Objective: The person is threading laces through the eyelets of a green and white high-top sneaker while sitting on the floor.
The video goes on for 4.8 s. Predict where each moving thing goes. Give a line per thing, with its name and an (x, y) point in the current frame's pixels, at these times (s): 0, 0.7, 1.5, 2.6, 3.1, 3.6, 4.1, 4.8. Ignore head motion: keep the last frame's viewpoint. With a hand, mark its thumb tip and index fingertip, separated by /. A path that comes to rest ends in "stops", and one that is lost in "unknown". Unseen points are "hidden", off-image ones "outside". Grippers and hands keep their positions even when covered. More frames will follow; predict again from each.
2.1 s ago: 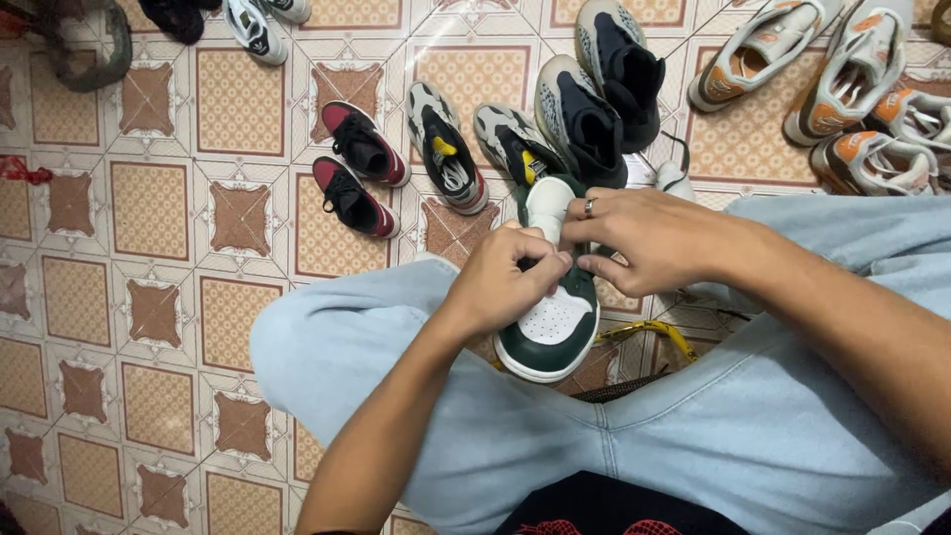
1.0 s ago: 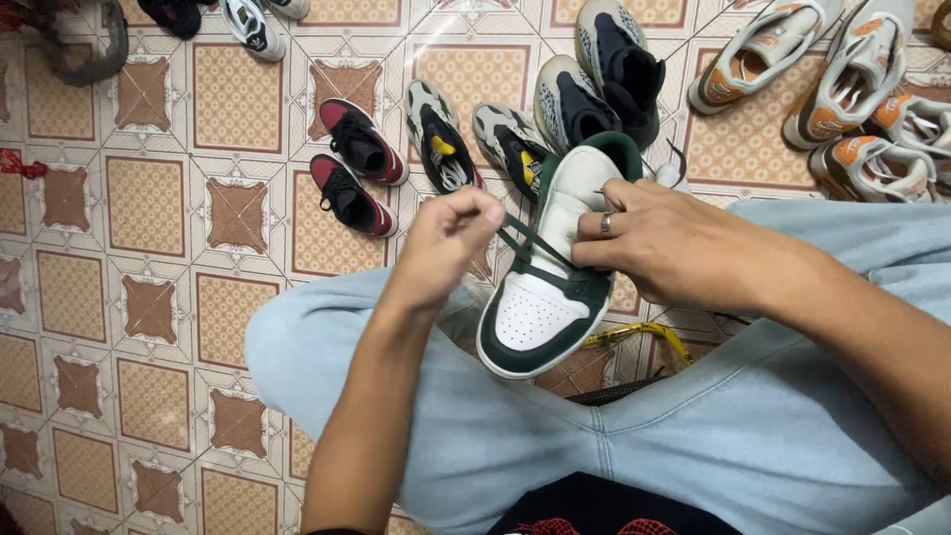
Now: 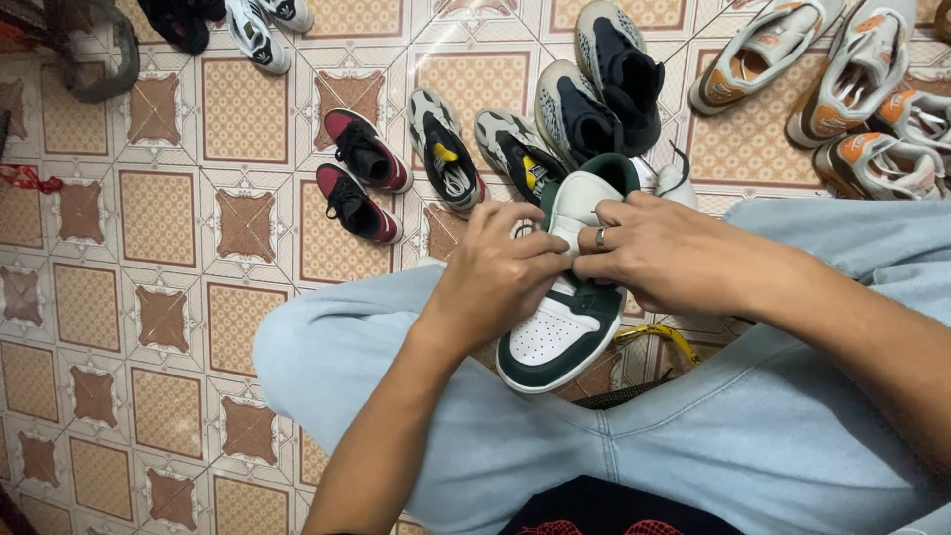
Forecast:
dark green shoelace: (566, 279) (576, 279) (497, 231) (580, 297) (568, 303) (465, 240) (559, 276) (577, 295)
left hand: (559, 261)/(563, 265) (560, 252)/(568, 254) (420, 186)/(422, 176) (565, 288)/(567, 284) (563, 289)/(558, 297) (369, 193)/(376, 207) (514, 235)/(513, 212) (567, 288)/(566, 285)
right hand: (616, 272)/(608, 279) (620, 274)/(602, 268) (624, 271)/(615, 271) (619, 289)/(597, 280) (637, 285)/(603, 292) (631, 281)/(607, 283) (629, 277)/(603, 272) (623, 290)/(600, 285)

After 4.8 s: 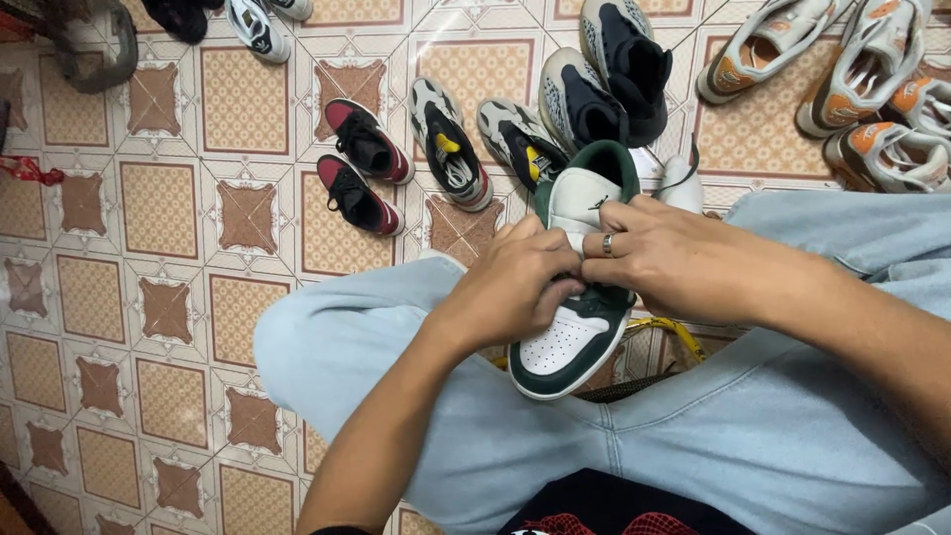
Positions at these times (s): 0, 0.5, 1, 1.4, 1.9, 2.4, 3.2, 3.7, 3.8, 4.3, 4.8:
green and white sneaker: (576, 272) (563, 276) (572, 283) (574, 262) (583, 276) (586, 252) (546, 241) (576, 243) (578, 242) (579, 245) (557, 240)
dark green shoelace: (581, 293) (501, 235) (438, 208) (570, 290) (568, 283) (572, 263) (577, 257) (566, 238) (560, 241) (427, 289) (409, 308)
left hand: (571, 286)/(570, 283) (432, 189)/(439, 193) (359, 157)/(363, 152) (553, 286)/(557, 271) (575, 297)/(574, 292) (578, 268)/(574, 273) (578, 254)/(576, 250) (569, 240)/(566, 241) (560, 240)/(562, 242) (354, 357)/(343, 327) (355, 370)/(360, 344)
right hand: (628, 288)/(605, 283) (630, 287)/(596, 283) (634, 297)/(600, 295) (640, 272)/(609, 268) (632, 272)/(617, 265) (603, 321)/(622, 267) (597, 273)/(589, 212) (621, 260)/(602, 219) (616, 253)/(602, 217) (624, 238)/(609, 211) (552, 252)/(557, 209)

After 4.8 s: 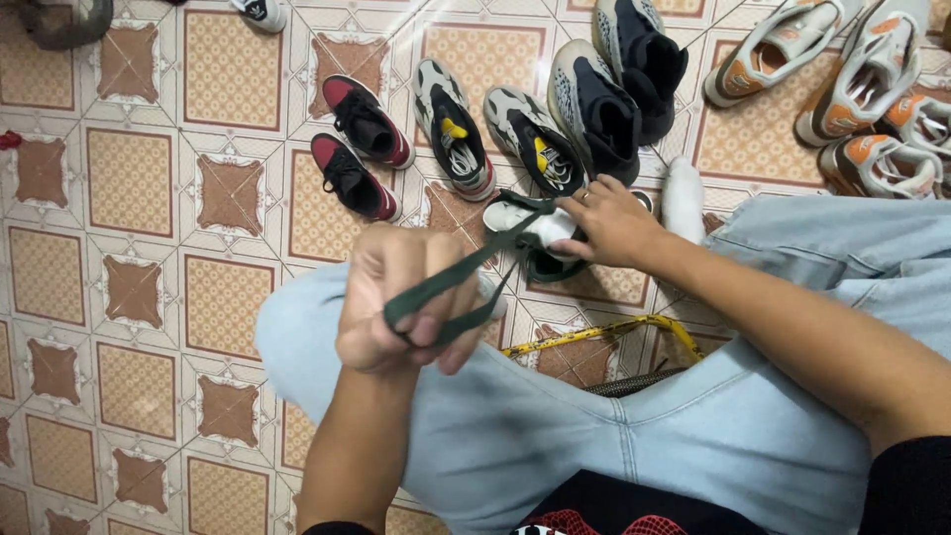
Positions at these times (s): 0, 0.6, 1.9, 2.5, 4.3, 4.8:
green and white sneaker: (562, 233) (572, 233) (655, 180) (660, 148) (627, 228) (588, 228)
dark green shoelace: (453, 285) (499, 254) (722, 186) (723, 136) hidden (679, 111)
left hand: (401, 346)/(397, 322) (471, 283)/(481, 276) (576, 218)/(590, 217) (634, 249)/(614, 195) (554, 227)/(574, 221) (534, 217)/(553, 202)
right hand: (556, 245)/(562, 202) (558, 251)/(555, 247) (688, 155)/(685, 167) (679, 72)/(694, 123) unknown

